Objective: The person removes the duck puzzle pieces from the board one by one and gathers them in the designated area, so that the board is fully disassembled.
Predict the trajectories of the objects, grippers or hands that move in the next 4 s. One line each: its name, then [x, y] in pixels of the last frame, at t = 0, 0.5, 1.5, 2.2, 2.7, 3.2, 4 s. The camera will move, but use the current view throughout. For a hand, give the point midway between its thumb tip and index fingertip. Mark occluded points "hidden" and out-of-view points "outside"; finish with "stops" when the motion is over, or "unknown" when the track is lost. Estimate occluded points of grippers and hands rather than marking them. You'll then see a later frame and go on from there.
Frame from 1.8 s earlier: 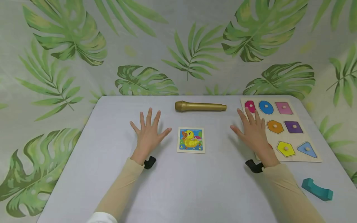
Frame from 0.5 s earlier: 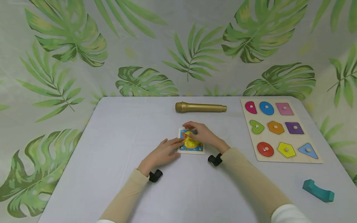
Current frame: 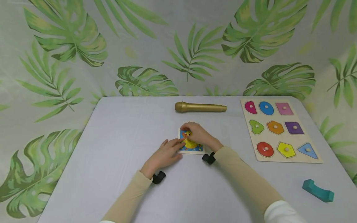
blue puzzle piece with orange duck beak: [183, 133] [183, 134] [183, 133] [183, 133] [183, 132] [184, 132] [212, 130]
right hand: [186, 133] [188, 133] [186, 133] [185, 132] [184, 131] [187, 129] [216, 127]

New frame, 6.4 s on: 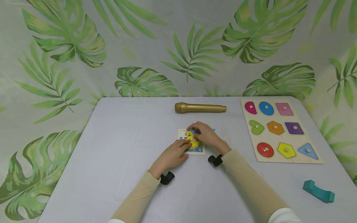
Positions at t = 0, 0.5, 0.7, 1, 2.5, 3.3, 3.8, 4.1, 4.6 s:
puzzle piece with yellow duck head: [190, 134] [195, 130] [206, 127] [219, 128] hidden [221, 132] stops
blue and green corner puzzle piece: [198, 135] [198, 135] [198, 135] [198, 135] [198, 135] [198, 135] [199, 133] [210, 131] [229, 131]
right hand: [193, 132] [199, 126] [209, 123] [222, 125] [206, 132] [201, 135] [200, 131] [212, 128] [231, 128]

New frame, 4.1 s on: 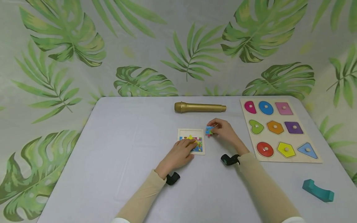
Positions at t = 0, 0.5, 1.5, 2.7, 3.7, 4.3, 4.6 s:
blue and green corner puzzle piece: [210, 131] [229, 131] stops
pink puzzle piece with duck tail: [199, 141] [199, 141] [199, 141] [198, 141] [206, 137] [231, 141] [232, 142]
right hand: [212, 127] [231, 127] [232, 130] [204, 139] [209, 133] [235, 137] [234, 138]

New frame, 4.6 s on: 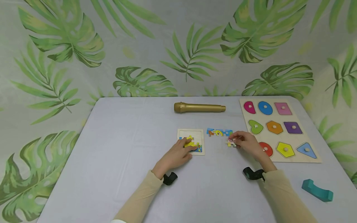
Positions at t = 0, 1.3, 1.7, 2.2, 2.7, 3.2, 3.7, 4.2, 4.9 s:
yellow duck body puzzle piece: [191, 141] [191, 141] [191, 141] [190, 141] [189, 140] [192, 139] [216, 139] [222, 141] [221, 142]
right hand: [233, 138] [210, 138] [197, 138] [194, 138] [194, 136] [195, 134] [219, 134] [225, 136] [224, 136]

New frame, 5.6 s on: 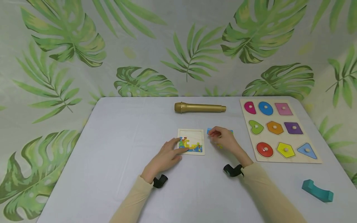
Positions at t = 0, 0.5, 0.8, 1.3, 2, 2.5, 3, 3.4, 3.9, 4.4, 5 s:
blue puzzle piece with yellow duck chest: [184, 141] [184, 141] [183, 141] [183, 140] [206, 138] [211, 140] [211, 141] hidden hidden hidden hidden
blue and yellow corner puzzle piece: [198, 148] [198, 148] [198, 148] [198, 148] [198, 148] [198, 148] [198, 148] [198, 148] [198, 148] [199, 148] [207, 145]
right hand: [213, 136] [191, 139] [189, 138] [187, 137] [210, 134] [214, 136] [214, 137] [206, 141] [201, 145] [201, 143] [211, 140]

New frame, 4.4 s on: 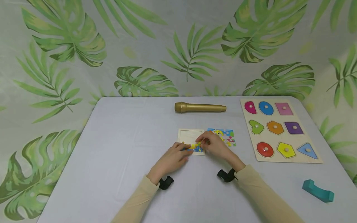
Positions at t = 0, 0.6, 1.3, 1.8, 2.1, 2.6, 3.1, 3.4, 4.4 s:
blue and yellow corner puzzle piece: [199, 147] [207, 145] [234, 151] [233, 152] [233, 152] [234, 153] [234, 153] [234, 153] hidden
puzzle piece with duck belly and water: [192, 147] [192, 147] [192, 147] [192, 147] [192, 147] [192, 147] [190, 147] [190, 146] [214, 147]
left hand: [193, 154] [192, 154] [193, 154] [188, 154] [185, 153] stops
right hand: [201, 143] [211, 140] [236, 147] [234, 146] [218, 144] [196, 145] [194, 145] [194, 145] [217, 143]

